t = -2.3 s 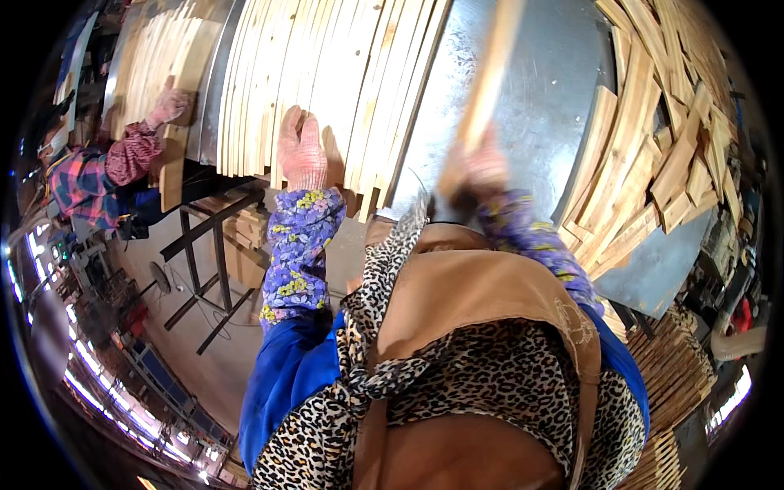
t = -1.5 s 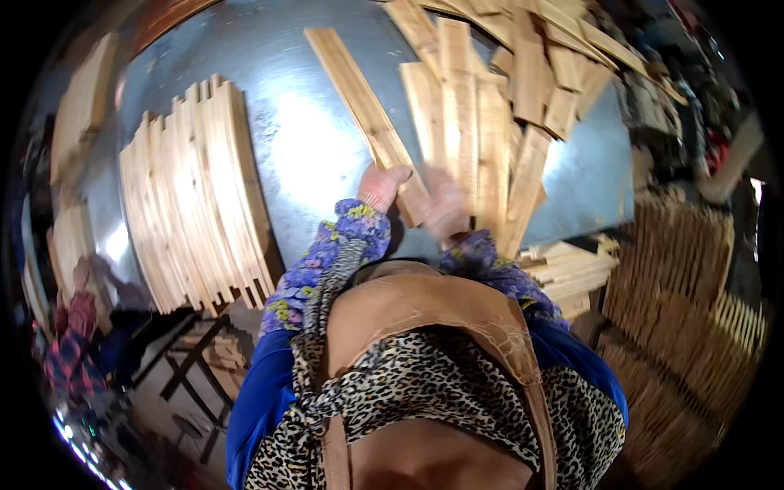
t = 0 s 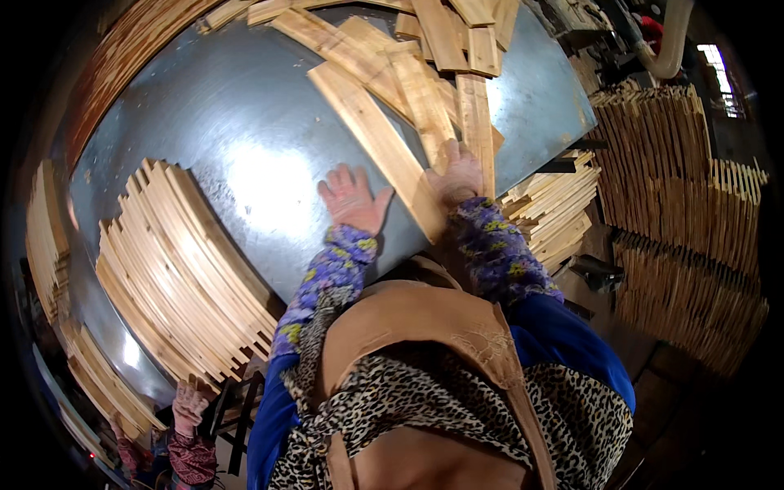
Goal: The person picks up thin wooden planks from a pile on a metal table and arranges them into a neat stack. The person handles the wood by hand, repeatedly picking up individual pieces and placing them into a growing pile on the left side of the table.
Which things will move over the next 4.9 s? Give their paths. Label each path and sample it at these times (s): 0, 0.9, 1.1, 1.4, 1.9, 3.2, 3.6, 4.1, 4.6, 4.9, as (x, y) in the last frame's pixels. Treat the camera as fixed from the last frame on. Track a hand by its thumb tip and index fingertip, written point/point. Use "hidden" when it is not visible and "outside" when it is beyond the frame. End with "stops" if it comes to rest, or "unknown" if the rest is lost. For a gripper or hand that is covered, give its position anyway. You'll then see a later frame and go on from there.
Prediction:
thin wooden plank: (475, 132) (475, 132) (443, 149) hidden hidden hidden hidden hidden hidden hidden
thin wooden plank: (349, 59) (349, 59) (349, 59) (326, 43) (274, 163) (159, 286) (422, 173) (585, 249) hidden hidden
thin wooden plank: (429, 80) (429, 80) (429, 80) (429, 80) (429, 80) (429, 80) (429, 80) (429, 80) (417, 96) (363, 113)
left hand: (386, 188)/(359, 173) (245, 268)/(215, 248) (249, 265)/(217, 248) (248, 264)/(216, 248) (322, 175)/(322, 167) (167, 339)/(165, 327) (170, 301)/(159, 296) (400, 138)/(380, 123) (477, 131)/(463, 111) (408, 190)/(385, 170)
right hand: (426, 171)/(444, 146) (470, 196)/(494, 175) (472, 220)/(485, 184) (378, 94)/(386, 60) (359, 165)/(373, 129) (227, 179)/(223, 188) (436, 126)/(434, 125) (565, 245)/(564, 243) (567, 216)/(563, 215) (557, 155)/(564, 143)

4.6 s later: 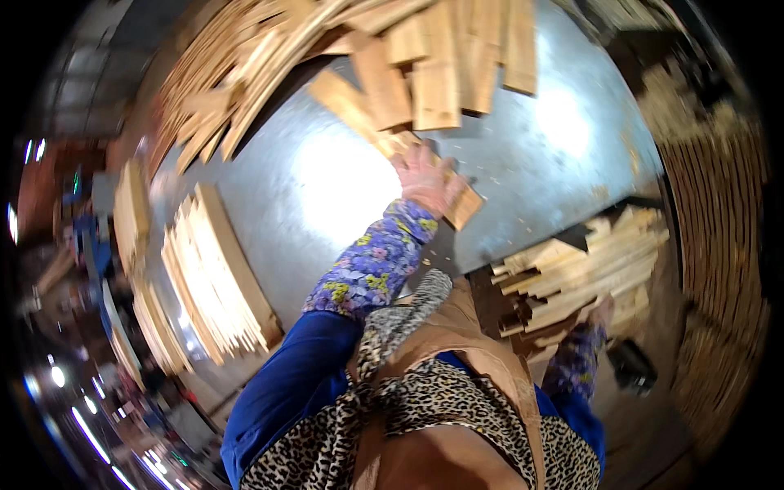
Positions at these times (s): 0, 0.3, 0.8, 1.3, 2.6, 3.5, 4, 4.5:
row of stacked wooden planks: (214, 279) (214, 279) (214, 279) (214, 279) (206, 260) (214, 287) (221, 275) (194, 295)
thin wooden plank: (392, 145) (333, 169) (282, 230) (279, 220) hidden hidden hidden hidden
left hand: (459, 186)/(446, 160) (364, 250)/(345, 227) (282, 286)/(283, 268) (239, 348)/(233, 361) (176, 284)/(172, 264) (233, 330)/(220, 319) (195, 316)/(200, 325) (189, 330)/(194, 328)
right hand: (603, 290)/(602, 286) (575, 221)/(589, 204) (275, 218)/(279, 230) (257, 225)/(271, 215) (181, 198)/(196, 189) (255, 255)/(272, 252) (252, 244)/(274, 227) (210, 267)/(225, 249)

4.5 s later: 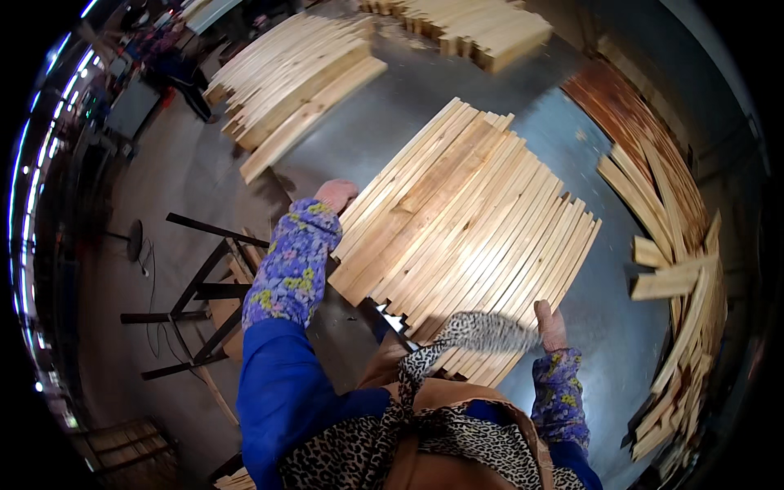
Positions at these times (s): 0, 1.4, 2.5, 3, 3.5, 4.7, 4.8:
row of stacked wooden planks: (463, 239) (396, 172) (394, 153) stops
thin wooden plank: (423, 196) (355, 108) (349, 138) stops
bunch of wooden planks: (631, 196) (631, 196) (631, 196) (631, 196) (631, 196) (632, 215) (627, 230)
thin wooden plank: hidden hidden hidden hidden hidden (653, 243) (639, 274)
left hand: (360, 197)/(359, 198) (334, 147)/(322, 122) (395, 207)/(388, 188) (387, 140)/(424, 109) (346, 170)/(325, 137) (632, 263)/(627, 251) (615, 284)/(609, 273)
right hand: (541, 302)/(542, 295) (440, 220)/(462, 218) (476, 96)/(487, 106) (399, 141)/(380, 127) (575, 260)/(584, 251) (644, 268)/(650, 268) (620, 296)/(622, 294)

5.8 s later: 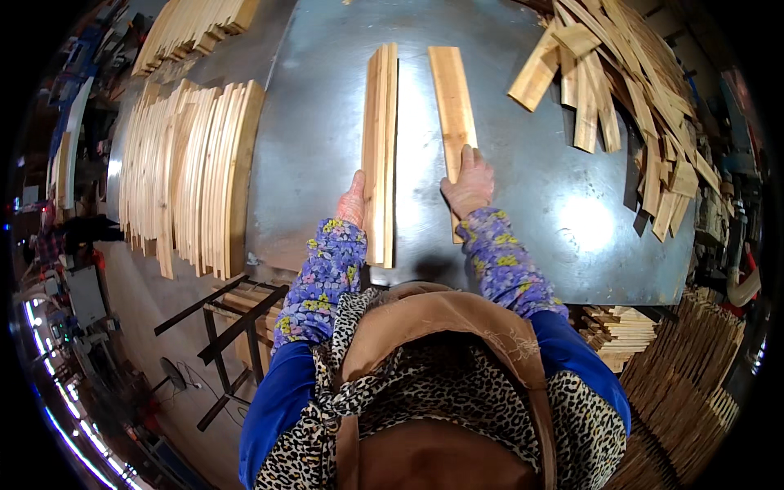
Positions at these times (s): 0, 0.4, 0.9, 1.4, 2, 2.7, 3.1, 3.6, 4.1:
bunch of wooden planks: (380, 153) (320, 166) (248, 169) (266, 183) (266, 183) (266, 183) (266, 183) (266, 183) (271, 176)
thin wooden plank: (456, 135) (326, 162) (258, 165) hidden hidden hidden hidden hidden hidden
thin wooden plank: hidden hidden hidden (562, 18) (562, 18) (492, 130) (450, 144) (179, 180) (165, 203)
thin wooden plank: hidden hidden hidden hidden (547, 40) (494, 98) (429, 115) (412, 138) (355, 161)
pair of wooden planks: hidden hidden hidden (538, 69) (521, 127) (493, 156) stops
left hand: (362, 171)/(382, 183) (311, 195)/(309, 198) (248, 229)/(232, 219) (459, 68)/(452, 63) (501, 143)/(490, 118) (455, 169)/(449, 133) (435, 183)/(414, 171) (169, 212)/(178, 215) (278, 257)/(280, 247)
right hand: (440, 180)/(465, 147) (324, 206)/(324, 173) (325, 194)/(327, 178) (599, 99)/(614, 105) (537, 127)/(552, 110) (563, 133)/(558, 124) (499, 97)/(472, 93) (409, 116)/(420, 109) (344, 146)/(361, 131)

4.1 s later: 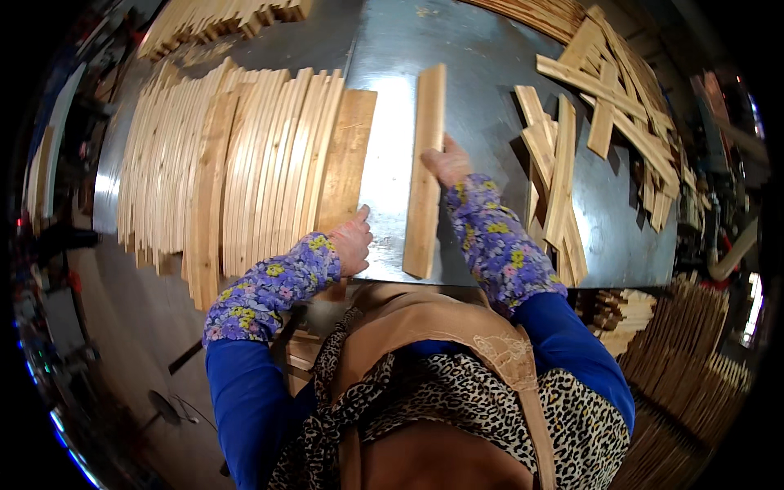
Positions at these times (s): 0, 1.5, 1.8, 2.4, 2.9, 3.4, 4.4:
pair of wooden planks: (561, 171) (542, 159) (468, 161) (367, 143) hidden hidden hidden
thin wooden plank: (545, 165) (545, 165) (545, 165) (545, 165) (545, 165) (526, 155) (365, 162)
thin wooden plank: hidden (532, 210) (532, 210) (532, 210) (532, 210) (532, 210) (379, 161)
left hand: (361, 266)/(360, 255) (348, 221)/(321, 194) (452, 220)/(439, 198) (361, 229)/(359, 212) (221, 153)/(233, 144) (479, 187)/(469, 182) (381, 218)/(366, 212)
right hand: (428, 152)/(437, 140) (538, 226)/(556, 202) (458, 196)/(454, 182) (356, 239)/(373, 207) (362, 240)/(366, 216) (519, 215)/(540, 198) (349, 229)/(360, 199)

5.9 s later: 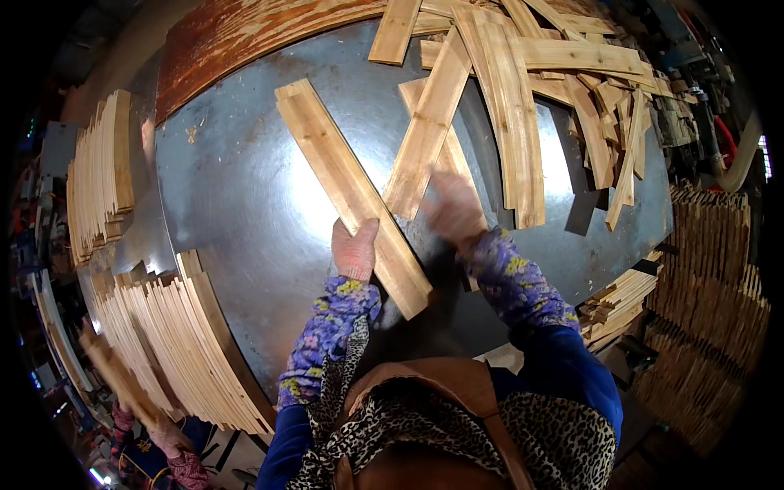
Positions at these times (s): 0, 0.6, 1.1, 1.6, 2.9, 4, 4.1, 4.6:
thin wooden plank: (350, 202) (396, 178) (310, 332) (276, 384) (213, 435) hidden hidden hidden
thin wooden plank: (355, 194) (389, 176) (317, 282) (289, 338) (267, 315) hidden hidden hidden
thin wooden plank: (429, 122) (404, 183) (327, 299) (296, 361) (255, 353) hidden hidden hidden
thin wooden plank: (451, 165) (451, 165) (381, 270) hidden hidden hidden hidden hidden
bunch of wooden planks: (508, 110) (508, 110) (508, 110) (508, 110) (508, 110) (383, 180) (375, 181) (353, 342)
left hand: (374, 220)/(363, 210) (398, 200)/(381, 187) (316, 341)/(319, 308) (301, 395)/(286, 376) (312, 367)/(291, 353) (300, 338)/(275, 327) (343, 296)/(320, 277) (371, 313)/(374, 284)
right hand: (418, 201)/(432, 166) (412, 204)/(424, 169) (350, 225)/(361, 189) (351, 189)/(357, 193) (303, 297)/(306, 277) (439, 180)/(467, 141) (429, 198)/(450, 162) (382, 266)/(365, 254)

